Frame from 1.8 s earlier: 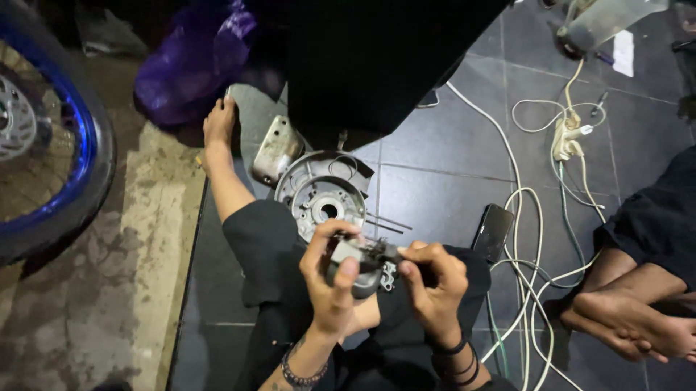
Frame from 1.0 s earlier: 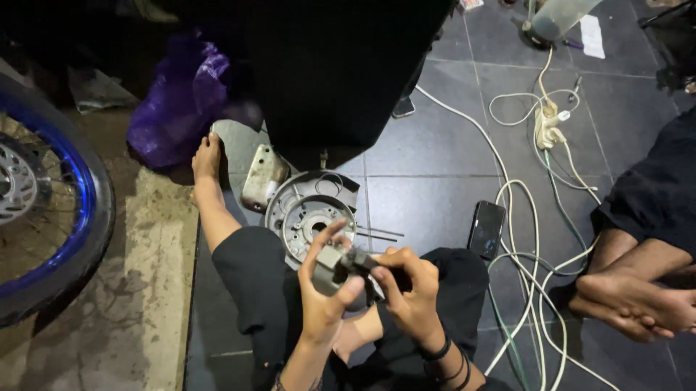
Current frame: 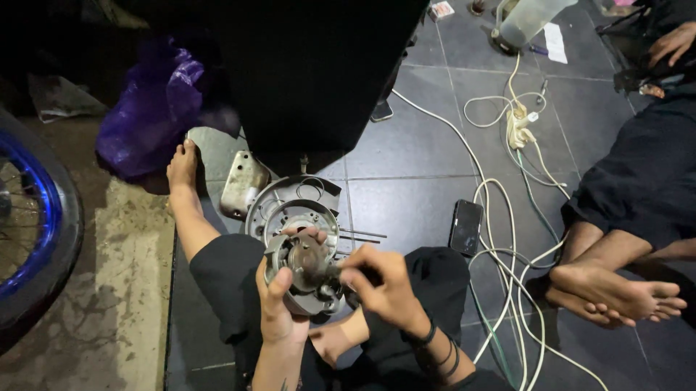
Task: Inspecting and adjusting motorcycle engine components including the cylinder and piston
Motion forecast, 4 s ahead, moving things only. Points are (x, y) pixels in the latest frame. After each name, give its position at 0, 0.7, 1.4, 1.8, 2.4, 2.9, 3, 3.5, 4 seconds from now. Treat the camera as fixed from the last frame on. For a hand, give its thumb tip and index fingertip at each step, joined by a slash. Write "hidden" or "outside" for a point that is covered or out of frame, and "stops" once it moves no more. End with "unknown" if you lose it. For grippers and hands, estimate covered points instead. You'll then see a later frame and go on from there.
round metal gear selector assembly: (304, 272) (314, 286) (304, 282) (303, 283) (307, 284) (293, 284) (295, 283) (290, 283) (319, 281)
black cleaning brush: (350, 274) (352, 261) (350, 290) (347, 283) (350, 277) (342, 293) (344, 286) (332, 296) (368, 247)
left hand: (288, 272)/(296, 229) (294, 288)/(312, 245) (281, 281)/(304, 241) (271, 277)/(296, 240) (284, 276)/(304, 244) (263, 278)/(284, 244) (264, 277)/(286, 243) (253, 266)/(278, 236) (279, 256)/(307, 236)
right hand: (344, 278)/(345, 269) (344, 268)/(349, 261) (342, 294)/(345, 284) (337, 289)/(340, 279) (341, 280)/(348, 279) (331, 299)/(335, 291) (335, 289)/(341, 285) (324, 301)/(335, 298) (357, 254)/(357, 253)

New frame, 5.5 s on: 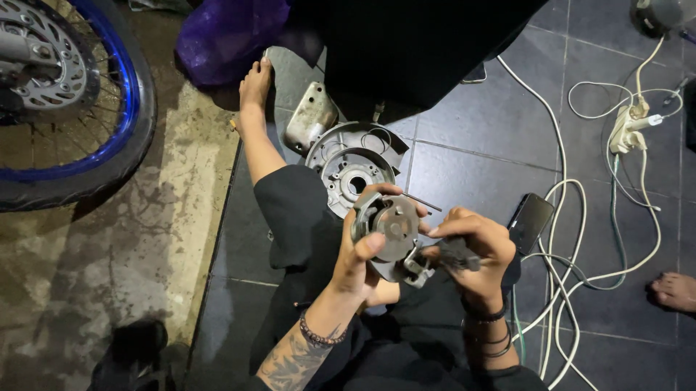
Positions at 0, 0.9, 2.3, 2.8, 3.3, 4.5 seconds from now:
black cleaning brush: (457, 252) (455, 278) (447, 269) (441, 264) (441, 265) (422, 277)
left hand: (374, 234)/(397, 190) (369, 266)/(390, 201) (343, 232)/(381, 200) (348, 232)/(368, 200) (348, 233)/(367, 203) (382, 246)/(382, 211)
right hand: (417, 249)/(433, 237) (421, 275)/(421, 257) (412, 307)/(432, 242) (390, 294)/(411, 256) (390, 295)/(410, 255) (404, 276)/(411, 267)

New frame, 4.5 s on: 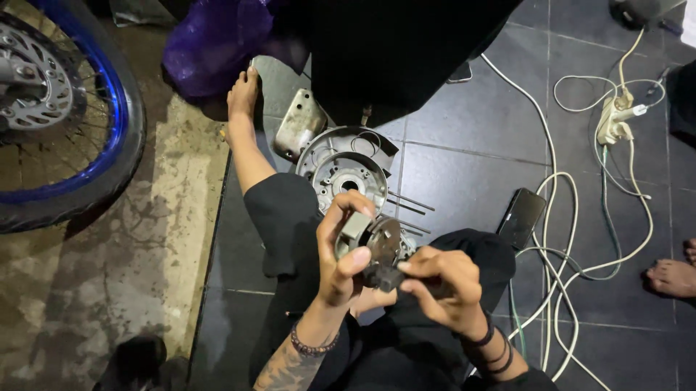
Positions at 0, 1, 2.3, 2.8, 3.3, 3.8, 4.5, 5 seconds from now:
round metal gear selector assembly: (373, 247) (370, 247) (375, 251) (367, 251) (376, 249) (370, 249) (352, 248) (332, 248)
black cleaning brush: (413, 279) (417, 276) (419, 278) (404, 277) (417, 240) (417, 258) (403, 254) (382, 232)
left hand: (367, 251)/(367, 216) (370, 251)/(371, 220) (363, 263)/(371, 224) (359, 257)/(364, 220) (362, 254)/(365, 218) (355, 254)/(362, 218) (339, 258)/(348, 215) (310, 258)/(319, 217)
right hand: (395, 279)/(401, 270) (401, 276)/(410, 265) (401, 280)/(404, 264) (391, 279)/(396, 269) (404, 242)/(409, 229) (398, 257)/(404, 254) (388, 252)/(389, 244) (366, 237)/(375, 228)

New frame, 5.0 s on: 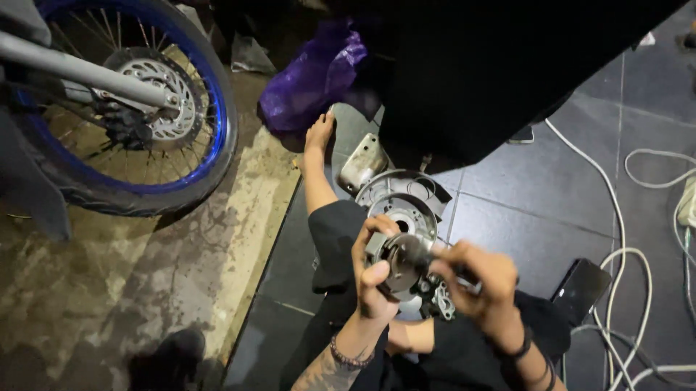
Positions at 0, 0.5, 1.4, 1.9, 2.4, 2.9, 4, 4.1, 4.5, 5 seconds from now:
round metal gear selector assembly: (401, 266) (356, 244) (379, 273) (393, 276) (396, 273) (392, 276) (398, 272) (392, 272) (389, 275) (394, 277)
black cleaning brush: (446, 264) (384, 224) (431, 219) (443, 230) (456, 217) (446, 258) (460, 212) (446, 250) (448, 247) (452, 258)
left hand: (383, 270)/(393, 238) (321, 246)/(331, 213) (357, 268)/(377, 244) (367, 272)/(387, 248) (365, 270)/(385, 246) (367, 272)/(387, 250) (376, 275)/(388, 245) (369, 274)/(382, 249) (370, 282)/(379, 255) (386, 290)/(388, 263)
right hand: (430, 266)/(440, 259) (387, 235)/(383, 218) (366, 312)/(390, 264) (383, 310)/(408, 272) (398, 289)/(425, 245) (387, 341)/(408, 290) (406, 264)/(440, 231) (392, 326)/(420, 279) (388, 320)/(422, 284) (398, 336)/(422, 283)

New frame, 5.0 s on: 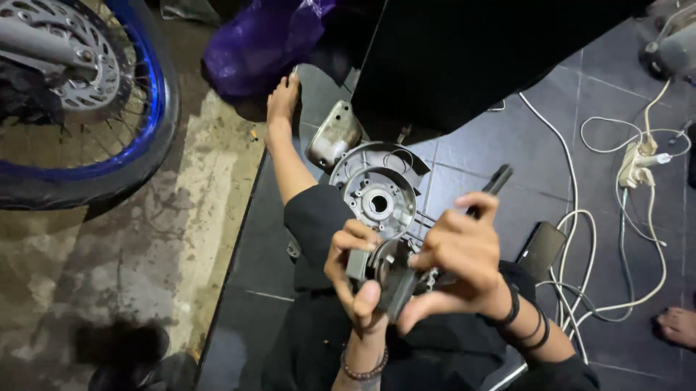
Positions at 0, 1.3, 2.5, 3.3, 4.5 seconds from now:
black cleaning brush: (446, 242) (492, 207) (415, 319) (409, 320) (408, 310)
left hand: (376, 285)/(374, 251) (372, 273)/(386, 255) (368, 274)/(358, 249) (354, 286)/(353, 258) (367, 290)/(365, 256)
right hand: (393, 335)/(413, 272) (503, 198)/(501, 215) (413, 327)/(413, 310) (411, 334)/(409, 319) (411, 322)/(413, 297)

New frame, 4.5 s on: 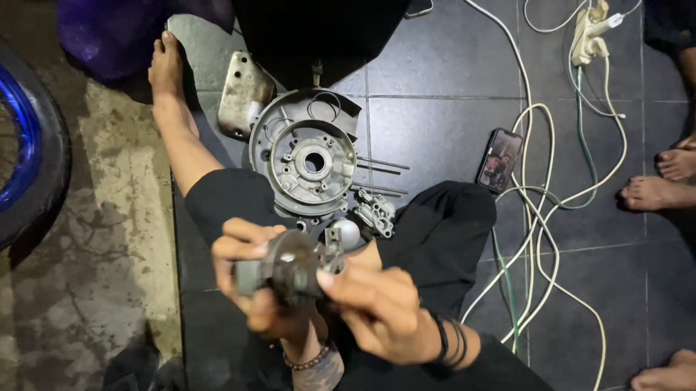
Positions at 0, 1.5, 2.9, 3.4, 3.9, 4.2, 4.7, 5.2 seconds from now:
round metal gear selector assembly: (287, 267) (298, 268) (270, 277) (275, 282) (279, 271) (288, 267) (293, 264) (295, 266)
black cleaning brush: (328, 293) (334, 268) (330, 274) (332, 294) (345, 281) (487, 141) (461, 145) (348, 296)
left hand: (266, 293)/(262, 252) (274, 288)/(279, 251) (238, 307)/(238, 271) (226, 323)/(236, 276) (248, 305)/(245, 269) (253, 292)/(254, 257) (258, 293)/(258, 257) (269, 289)/(263, 256)
right hand: (339, 300)/(325, 282) (343, 277)/(335, 249) (335, 289)/(324, 265) (336, 321)/(323, 303) (348, 291)/(340, 269) (481, 150)/(493, 138) (457, 149)/(477, 132) (350, 298)/(346, 287)

